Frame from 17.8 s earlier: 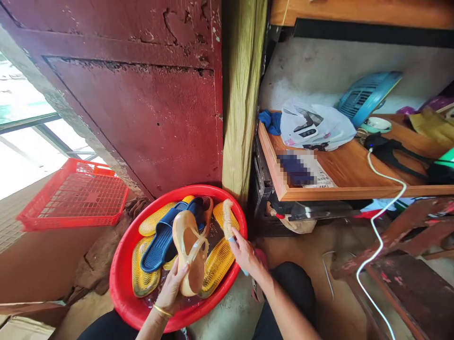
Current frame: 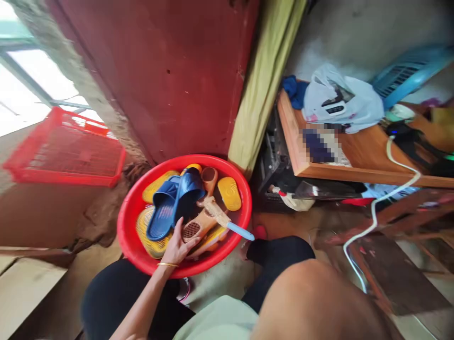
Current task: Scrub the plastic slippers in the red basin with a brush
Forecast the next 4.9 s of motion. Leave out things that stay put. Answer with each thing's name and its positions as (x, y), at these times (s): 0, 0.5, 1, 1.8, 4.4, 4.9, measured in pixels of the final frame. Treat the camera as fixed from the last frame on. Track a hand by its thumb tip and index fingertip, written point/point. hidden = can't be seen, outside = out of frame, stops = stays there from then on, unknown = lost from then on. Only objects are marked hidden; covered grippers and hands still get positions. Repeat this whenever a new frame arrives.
beige plastic sandal: (199, 226) (161, 225) (175, 217) (187, 230) hidden (155, 190)
scrub brush with blue handle: (220, 215) (216, 212) (217, 211) (220, 210) (235, 200) (236, 200)

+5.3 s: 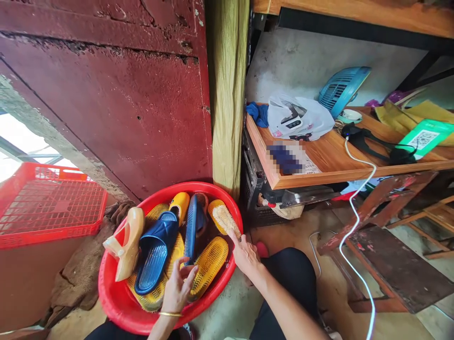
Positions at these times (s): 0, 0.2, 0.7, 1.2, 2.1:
blue slide slipper: (193, 227) (196, 225) (194, 213) (138, 228) (134, 238)
left hand: (195, 268)/(189, 262) (196, 268)/(190, 256) (185, 229)/(178, 219) (124, 236)/(114, 237) (208, 261)/(205, 248)

